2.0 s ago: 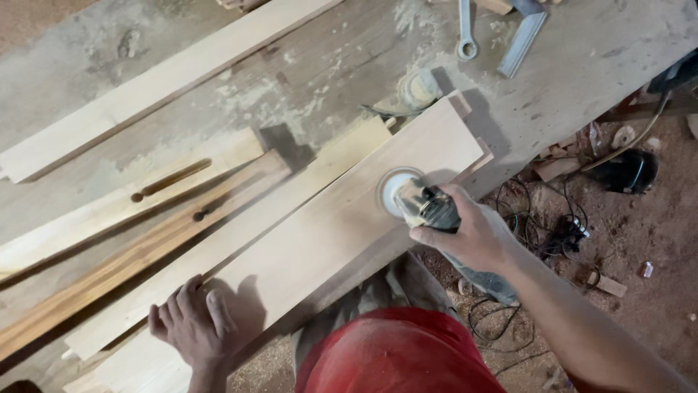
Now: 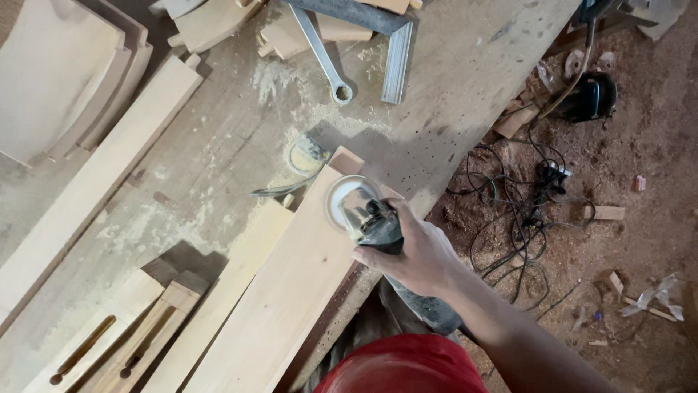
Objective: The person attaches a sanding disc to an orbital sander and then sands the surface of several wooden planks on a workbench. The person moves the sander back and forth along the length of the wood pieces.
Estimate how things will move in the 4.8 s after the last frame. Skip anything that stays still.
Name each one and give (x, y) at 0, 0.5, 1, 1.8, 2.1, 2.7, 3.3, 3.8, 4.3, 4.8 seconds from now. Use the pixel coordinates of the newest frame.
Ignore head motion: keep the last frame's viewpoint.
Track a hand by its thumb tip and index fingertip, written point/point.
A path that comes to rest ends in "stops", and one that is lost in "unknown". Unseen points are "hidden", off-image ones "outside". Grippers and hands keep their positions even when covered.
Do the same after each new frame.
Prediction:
angle grinder with sanding disc: (390, 246) (394, 258) (377, 276) (300, 383) outside (275, 359) (434, 215) (433, 279) (421, 372) (449, 383)
wide pale plank with tenons: hidden hidden (261, 324) (222, 370) (208, 381) (227, 344) (252, 309) (205, 368) (185, 392) outside
right hand: (359, 254)/(384, 202) (365, 267)/(389, 216) (349, 287)/(371, 233) outside/(292, 334) outside/(242, 383) outside/(264, 314) (403, 191)/(418, 161) (432, 251)/(440, 221) (428, 360)/(436, 327) (462, 374)/(464, 341)

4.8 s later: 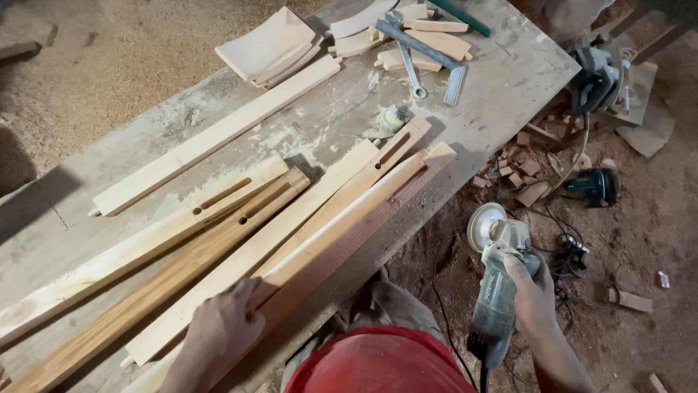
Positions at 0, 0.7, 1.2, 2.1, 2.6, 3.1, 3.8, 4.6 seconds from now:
angle grinder with sanding disc: (501, 282) (513, 245) (509, 239) (502, 243) (453, 243) (351, 319) (313, 344) (318, 350)
wide pale plank with tenons: (300, 273) (298, 267) (303, 262) (326, 256) (355, 231) (342, 233) (329, 245) (330, 241)
left hand: (250, 313)/(251, 291) (293, 273)/(279, 268) (300, 264)/(285, 253) (330, 267)/(314, 259) (243, 374)/(217, 362) (271, 354)/(256, 335) stops
right hand: (511, 259)/(511, 249) (517, 224)/(507, 221) (512, 216)/(502, 213) (503, 223)/(498, 215) (446, 244)/(442, 222) (337, 343)/(338, 284) (297, 372)/(302, 309) (302, 378)/(303, 312)

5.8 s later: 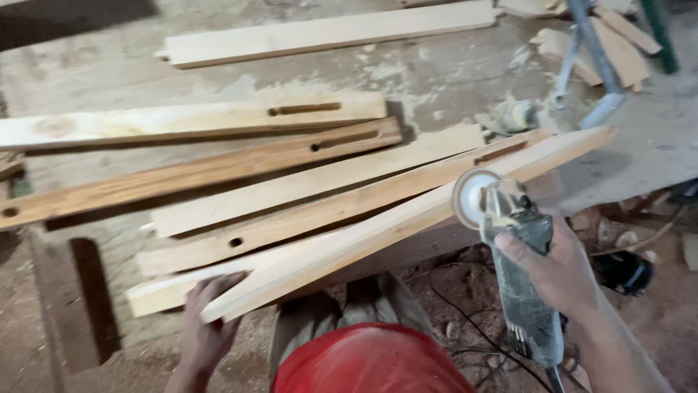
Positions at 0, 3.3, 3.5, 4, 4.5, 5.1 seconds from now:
angle grinder with sanding disc: (521, 260) (604, 220) (570, 230) (390, 305) (504, 324) (628, 349)
wide pale plank with tenons: (404, 224) (373, 241) (372, 240) (400, 227) (389, 225) (472, 235)
left hand: (244, 303)/(240, 276) (227, 313)/(223, 283) (222, 311)/(219, 281) (245, 307)/(237, 276) (243, 295)/(231, 259) (504, 244)/(501, 191)
right hand: (500, 241)/(512, 221) (586, 203)/(586, 197) (544, 227)/(549, 209) (373, 335)/(388, 259) (489, 342)/(513, 289) (653, 344)/(634, 324)

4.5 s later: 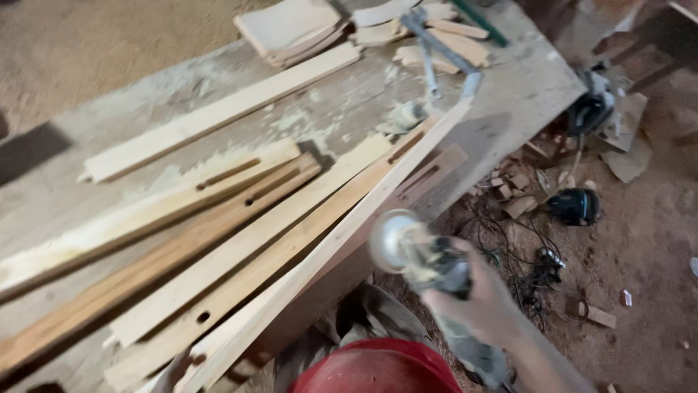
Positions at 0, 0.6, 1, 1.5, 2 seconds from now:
angle grinder with sanding disc: (438, 278) (557, 255) (573, 207) (555, 187) (511, 173)
wide pale plank with tenons: (333, 246) (378, 219) (382, 229) (350, 250) (344, 276)
left hand: (220, 372)/(197, 342) (407, 215)/(384, 176) (452, 172)/(427, 147) (424, 197)/(407, 181) (435, 208)/(412, 199)
right hand: (430, 299)/(437, 248) (568, 241)/(553, 233) (578, 194)/(568, 186) (551, 181)/(545, 163) (509, 187)/(507, 164)

